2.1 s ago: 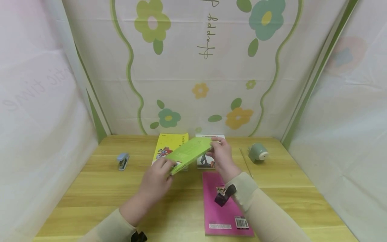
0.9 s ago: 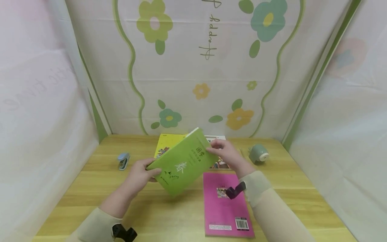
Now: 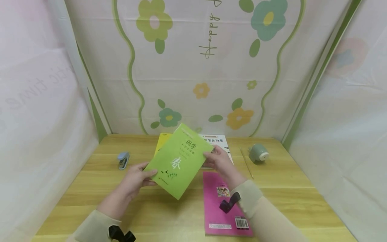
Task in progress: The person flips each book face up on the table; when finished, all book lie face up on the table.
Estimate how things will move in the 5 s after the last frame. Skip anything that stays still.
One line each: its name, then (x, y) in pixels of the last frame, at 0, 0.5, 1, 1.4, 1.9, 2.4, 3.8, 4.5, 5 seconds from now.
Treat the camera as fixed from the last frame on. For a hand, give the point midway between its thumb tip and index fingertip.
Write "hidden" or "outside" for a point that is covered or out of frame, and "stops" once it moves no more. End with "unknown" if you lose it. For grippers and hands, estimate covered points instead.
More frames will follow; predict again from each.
green book: (180, 161) (179, 170) (179, 177) (173, 188) (166, 197) (165, 199) stops
left hand: (157, 170) (160, 179) (158, 195) (150, 204) (144, 214) (142, 216) (177, 194) (201, 185) (203, 186)
right hand: (203, 152) (202, 155) (199, 160) (191, 168) (184, 177) (184, 181) (226, 169) (231, 181) (233, 183)

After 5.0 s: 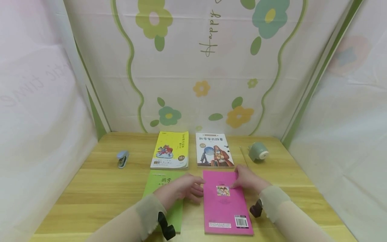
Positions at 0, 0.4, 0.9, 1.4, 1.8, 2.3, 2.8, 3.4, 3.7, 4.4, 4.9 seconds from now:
pink book: (226, 201) (226, 201) (226, 200) (225, 192) (225, 187) (228, 177) (227, 177) (224, 175) (224, 174) stops
left hand: (203, 185) (204, 185) (204, 182) (208, 187) (209, 191) (209, 192) (208, 190) (204, 184) (203, 183) (201, 185) (205, 191)
right hand: (233, 182) (233, 182) (231, 175) (232, 165) (234, 161) (243, 154) (244, 154) (247, 150) (247, 150) (244, 153) (244, 150)

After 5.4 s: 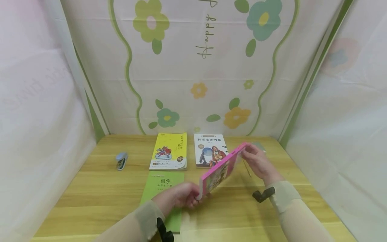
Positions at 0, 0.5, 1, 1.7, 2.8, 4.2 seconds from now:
pink book: (221, 171) (222, 171) (226, 178) (230, 189) (218, 178) (218, 181)
left hand: (205, 196) (210, 192) (206, 181) (210, 190) (202, 179) (202, 198)
right hand: (242, 150) (244, 148) (243, 150) (237, 156) (241, 161) (235, 172)

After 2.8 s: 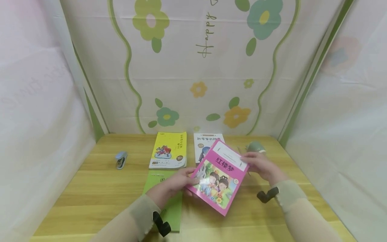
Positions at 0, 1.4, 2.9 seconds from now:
pink book: (218, 177) (218, 180) (220, 198)
left hand: (201, 178) (202, 197) (204, 207)
right hand: (241, 161) (235, 171) (235, 189)

